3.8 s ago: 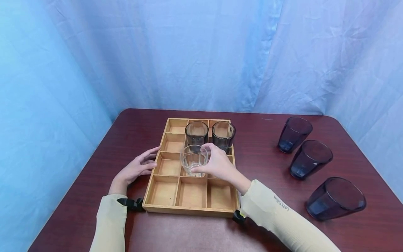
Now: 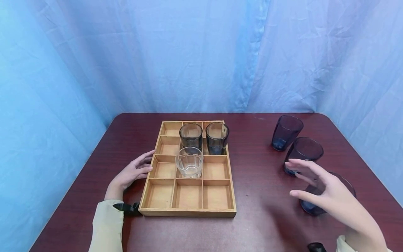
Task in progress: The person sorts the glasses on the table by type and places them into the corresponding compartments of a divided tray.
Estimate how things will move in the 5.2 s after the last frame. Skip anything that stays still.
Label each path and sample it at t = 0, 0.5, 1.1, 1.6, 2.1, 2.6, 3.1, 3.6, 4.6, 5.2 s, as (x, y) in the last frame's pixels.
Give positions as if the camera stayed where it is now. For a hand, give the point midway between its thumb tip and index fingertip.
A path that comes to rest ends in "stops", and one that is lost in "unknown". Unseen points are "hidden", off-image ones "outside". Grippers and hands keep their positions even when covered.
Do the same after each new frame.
dark tinted glass: (327, 194) (327, 194) (327, 194) (327, 194) (327, 194) (327, 194) (327, 194) (326, 194) (310, 188) (279, 176)
right hand: (292, 176) (316, 177) (341, 180) (349, 185) (346, 187) (342, 189) (338, 188) (336, 187) (317, 180) (285, 168)

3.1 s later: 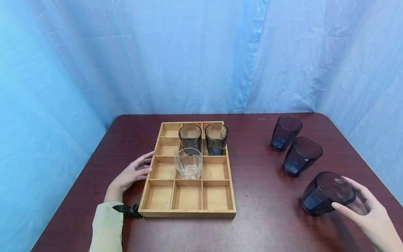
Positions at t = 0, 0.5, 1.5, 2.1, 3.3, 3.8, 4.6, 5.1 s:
dark tinted glass: (327, 194) (326, 193) (309, 188) (279, 176) (229, 153) (221, 155) (219, 160) (219, 161)
right hand: (338, 188) (335, 187) (316, 180) (285, 168) (237, 147) (228, 148) (224, 152) (223, 153)

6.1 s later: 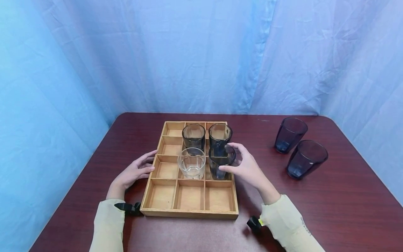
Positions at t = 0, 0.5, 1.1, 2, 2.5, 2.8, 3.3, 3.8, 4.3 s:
right hand: (226, 155) (230, 154) (242, 151) (278, 141) (300, 139) (312, 139) (319, 141) (323, 144) (320, 149)

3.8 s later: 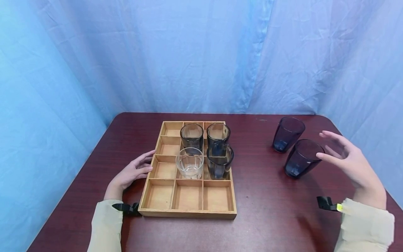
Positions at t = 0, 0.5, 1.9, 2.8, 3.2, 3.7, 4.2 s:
dark tinted glass: (304, 158) (304, 158) (304, 159) (289, 157) (274, 160) (259, 166) (243, 169)
right hand: (320, 143) (318, 148) (311, 152) (294, 149) (279, 152) (265, 159) (248, 163)

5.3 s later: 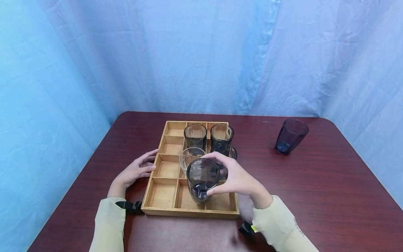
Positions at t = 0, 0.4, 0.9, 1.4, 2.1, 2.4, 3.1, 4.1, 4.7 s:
dark tinted glass: (203, 180) (196, 180) (192, 186) stops
right hand: (207, 174) (201, 175) (197, 181) (197, 183) (195, 184) (200, 181) (222, 178) (254, 158) (273, 152)

